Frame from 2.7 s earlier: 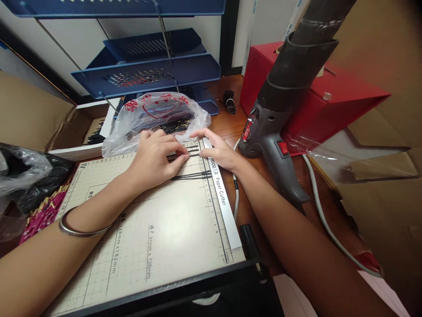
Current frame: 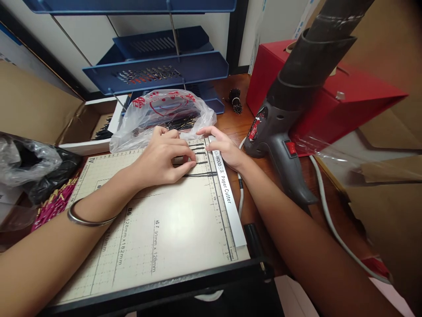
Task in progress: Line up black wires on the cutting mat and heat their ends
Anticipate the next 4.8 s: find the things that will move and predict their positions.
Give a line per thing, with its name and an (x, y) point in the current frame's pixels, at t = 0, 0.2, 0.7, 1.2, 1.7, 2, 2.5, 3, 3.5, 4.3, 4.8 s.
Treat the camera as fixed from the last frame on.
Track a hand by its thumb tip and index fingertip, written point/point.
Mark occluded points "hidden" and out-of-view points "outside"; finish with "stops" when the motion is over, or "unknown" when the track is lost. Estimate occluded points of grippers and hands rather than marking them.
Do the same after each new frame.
right hand: (207, 149)/(198, 136) (203, 155)/(197, 134) (198, 161)/(195, 132) (209, 157)/(197, 132) (209, 160)/(197, 132) stops

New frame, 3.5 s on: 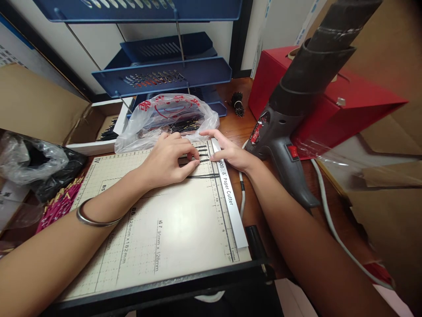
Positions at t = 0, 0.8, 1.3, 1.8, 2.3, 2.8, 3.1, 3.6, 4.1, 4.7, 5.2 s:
thin black wire: (202, 175) (202, 175) (202, 175) (202, 175) (202, 175) (202, 175) (202, 175) (203, 177) (197, 166) stops
left hand: (199, 161)/(195, 163) (200, 159)/(196, 163) (199, 159)/(197, 163) (199, 159)/(196, 163) (199, 159)/(196, 162) (199, 159)/(195, 162) (201, 161)/(197, 164) (205, 174)/(202, 178) (199, 166)/(196, 169) stops

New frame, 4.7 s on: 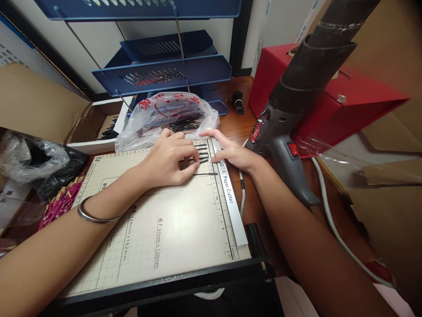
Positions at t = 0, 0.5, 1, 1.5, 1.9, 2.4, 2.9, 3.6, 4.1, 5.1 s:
left hand: (198, 163)/(194, 166) (198, 162)/(195, 165) (197, 161)/(194, 166) (199, 161)/(195, 165) (199, 160)/(195, 165) (201, 162)/(197, 164) (203, 172)/(197, 175) (201, 168)/(197, 169) (200, 167)/(197, 170) (198, 166)/(199, 171)
right hand: (214, 162)/(200, 136) (212, 162)/(200, 137) (212, 163)/(200, 136) (212, 164)/(199, 136) (211, 164)/(199, 136) (213, 162)/(199, 137) (214, 162)/(199, 137) (208, 167)/(198, 137) stops

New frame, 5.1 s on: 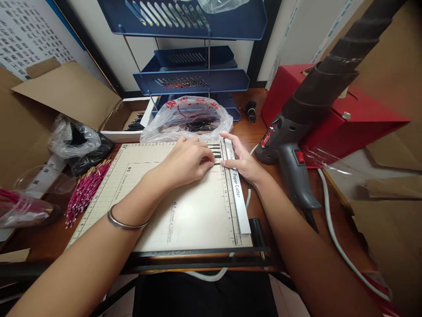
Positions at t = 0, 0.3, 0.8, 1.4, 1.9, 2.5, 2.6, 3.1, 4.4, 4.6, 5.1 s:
left hand: (211, 162)/(210, 167) (210, 161)/(210, 166) (210, 161)/(209, 166) (207, 154)/(205, 158) (207, 156)/(205, 160) (207, 157)/(205, 161) (207, 157)/(205, 161) (208, 157)/(206, 161) (210, 157)/(209, 161) stops

